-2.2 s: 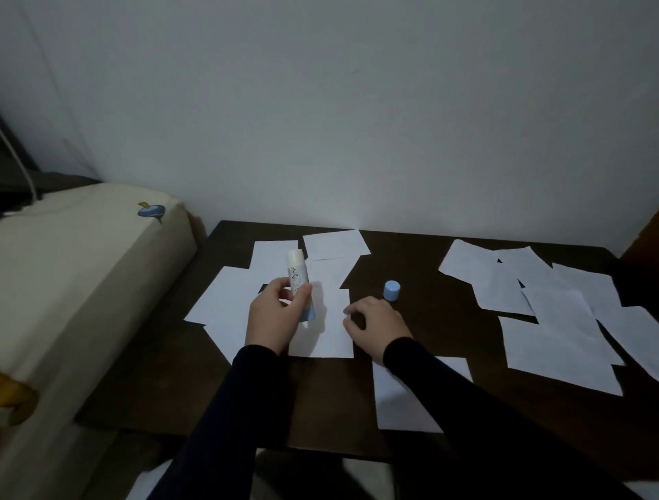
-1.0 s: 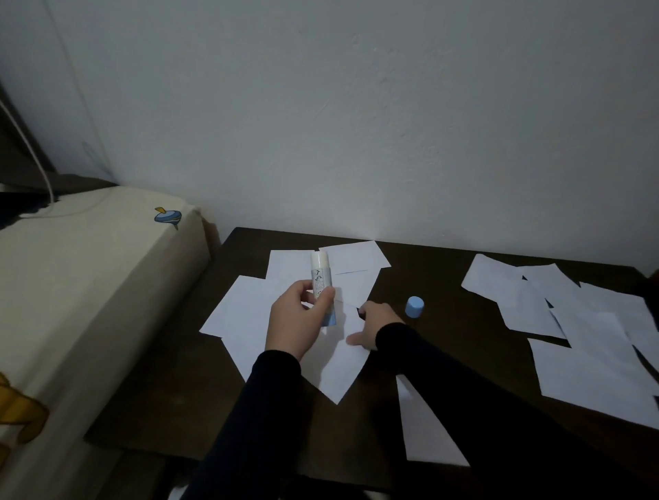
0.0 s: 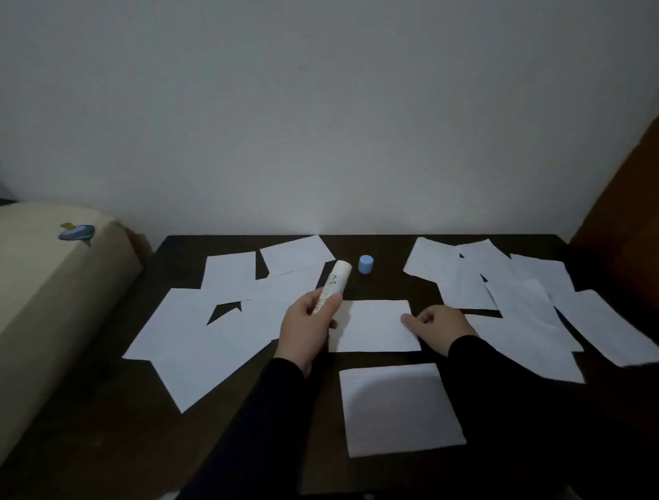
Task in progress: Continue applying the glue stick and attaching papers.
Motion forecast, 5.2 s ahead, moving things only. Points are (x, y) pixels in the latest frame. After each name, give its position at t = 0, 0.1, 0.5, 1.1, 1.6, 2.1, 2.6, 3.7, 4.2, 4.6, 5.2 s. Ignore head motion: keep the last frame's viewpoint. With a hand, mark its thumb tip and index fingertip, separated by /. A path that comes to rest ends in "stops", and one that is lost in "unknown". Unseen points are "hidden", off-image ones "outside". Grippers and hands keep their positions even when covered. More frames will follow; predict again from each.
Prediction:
white and blue glue stick: (333, 288) (343, 290) (371, 306) (415, 322) (369, 315) (349, 296) (404, 284) (306, 280) (329, 289) (383, 315) (390, 323)
white paper sheet: (374, 326) (380, 329) (457, 321) (457, 321) (457, 321) (457, 321) (457, 321) (397, 330) stops
left hand: (336, 288)/(323, 284) (346, 293)/(331, 287) (362, 291)/(372, 305) (424, 329)/(421, 312) (378, 329)/(371, 307) (358, 309)/(350, 293) (411, 292)/(403, 278) (322, 287)/(304, 269) (342, 295)/(328, 278) (399, 326)/(384, 301) (397, 335)/(394, 314)
right hand: (402, 314)/(416, 328) (412, 323)/(420, 327) (410, 339)/(399, 319) (416, 344)/(403, 323) (417, 347)/(404, 322) (417, 348)/(403, 324) (408, 340)/(405, 312) (387, 339)/(382, 306) (390, 330)/(403, 326) (406, 337)/(392, 311) (396, 343)/(392, 311)

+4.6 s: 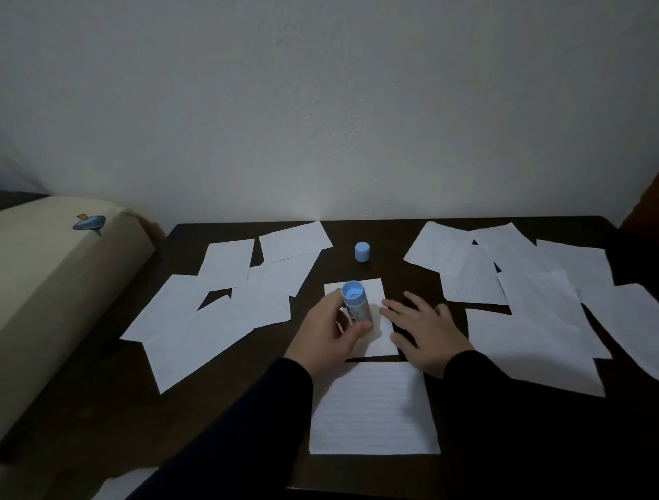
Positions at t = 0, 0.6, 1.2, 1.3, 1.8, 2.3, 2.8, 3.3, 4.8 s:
white and blue glue stick: (357, 305) (365, 314) (318, 275) (337, 268) (388, 266) (353, 256) (308, 284) (297, 281) (303, 293)
white paper sheet: (371, 318) (371, 318) (361, 320) (364, 318) (386, 318) (386, 318) (383, 310) (368, 314) (395, 349)
left hand: (373, 318)/(362, 291) (371, 328)/(370, 305) (334, 281)/(321, 264) (353, 277)/(341, 260) (396, 280)/(391, 265) (362, 267)/(359, 257) (307, 274)/(306, 274) (304, 287)/(291, 276) (365, 332)/(357, 305)
right hand: (389, 329)/(378, 301) (378, 335)/(379, 301) (369, 336)/(379, 311) (374, 327)/(384, 296) (379, 333)/(393, 300) (380, 334)/(393, 302) (385, 326)/(411, 318) (370, 343)/(381, 310) (483, 337)/(485, 319)

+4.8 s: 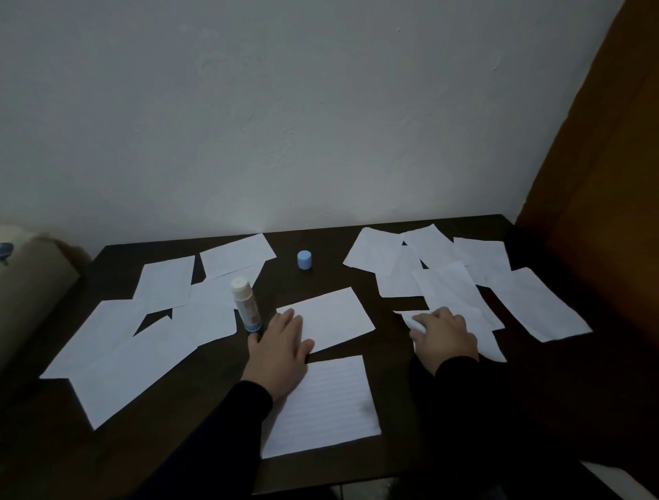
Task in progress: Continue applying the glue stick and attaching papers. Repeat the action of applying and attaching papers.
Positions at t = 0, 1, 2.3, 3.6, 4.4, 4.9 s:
white paper sheet: (458, 330) (327, 301) (329, 323) (326, 320) (326, 319) (321, 326)
left hand: (310, 334)/(302, 310) (296, 302)/(303, 314) (294, 323)/(296, 317) (323, 318)/(306, 298) (323, 324)/(302, 301) (259, 315)/(250, 317)
right hand: (413, 325)/(415, 310) (321, 306)/(353, 264) (367, 321)/(367, 308) (330, 317)/(337, 292) (330, 320)/(341, 293) (325, 322)/(350, 285)

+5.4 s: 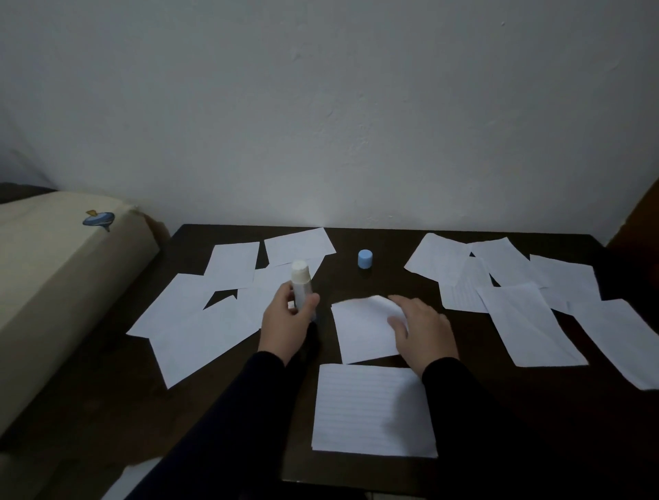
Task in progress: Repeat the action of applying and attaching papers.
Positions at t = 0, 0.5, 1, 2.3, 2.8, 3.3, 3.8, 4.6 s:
white and blue glue stick: (303, 289) (283, 293) (278, 321) (139, 319) (147, 312) (230, 294) (298, 305) (331, 299)
white paper sheet: (369, 328) (364, 361) (363, 395) stops
white paper sheet: (194, 341) (194, 341) (194, 341) (199, 344) (203, 335) (304, 310) (355, 321) (379, 314)
left hand: (315, 293)/(298, 280) (296, 297)/(274, 278) (292, 332)/(271, 310) (138, 313)/(124, 307) (148, 308)/(134, 301) (231, 292)/(221, 285) (305, 305)/(292, 290) (341, 303)/(329, 286)
right hand: (389, 311)/(391, 287) (388, 348)/(386, 329) (384, 380)/(387, 354) (217, 338)/(247, 314) (224, 328)/(235, 319) (325, 314)/(334, 313) (390, 323)/(400, 322) (419, 312)/(417, 314)

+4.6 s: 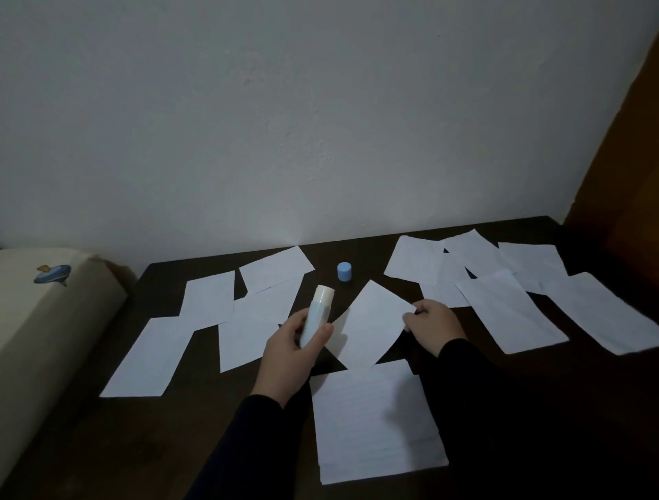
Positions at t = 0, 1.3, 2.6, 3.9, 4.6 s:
white and blue glue stick: (317, 318) (359, 306) (312, 287) (296, 281) (343, 314)
white paper sheet: (368, 325) (375, 320) (362, 320) (367, 306) (366, 318)
left hand: (328, 321)/(314, 304) (372, 304)/(364, 293) (330, 294)/(309, 277) (313, 291)/(282, 265) (356, 327)/(337, 296)
right hand: (406, 316)/(404, 318) (383, 339)/(381, 311) (385, 344)/(381, 314) (365, 332)/(377, 321) (371, 341)/(367, 315)

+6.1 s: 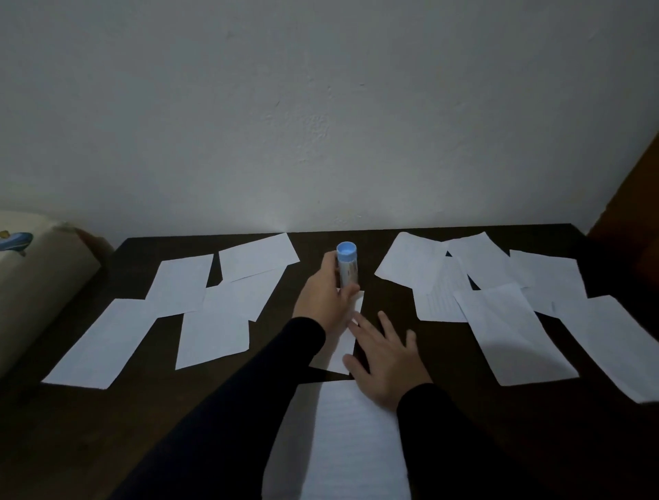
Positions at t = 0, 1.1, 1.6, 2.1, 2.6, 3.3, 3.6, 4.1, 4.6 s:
white and blue glue stick: (348, 269) (278, 300) (242, 299) (272, 307) stops
white paper sheet: (338, 345) (330, 327) (298, 328) (353, 329) (359, 329) stops
creased white paper sheet: (514, 336) (514, 336) (514, 336) (514, 336) (514, 336) (498, 335) (473, 326) (445, 338) (366, 328)
left hand: (356, 284)/(340, 255) (286, 312)/(275, 285) (254, 299)/(236, 289) (282, 312)/(267, 295) (326, 332)/(325, 316) (343, 344)/(336, 318) (344, 346)/(337, 321) (346, 340)/(346, 331) (320, 327)/(323, 343)
right hand: (343, 350)/(345, 314) (331, 350)/(349, 326) (311, 373)/(314, 333) (327, 380)/(348, 348) (420, 320)/(428, 304) (493, 355)/(548, 328) (492, 355)/(521, 342) (479, 324)/(479, 321) (395, 311)/(423, 283)

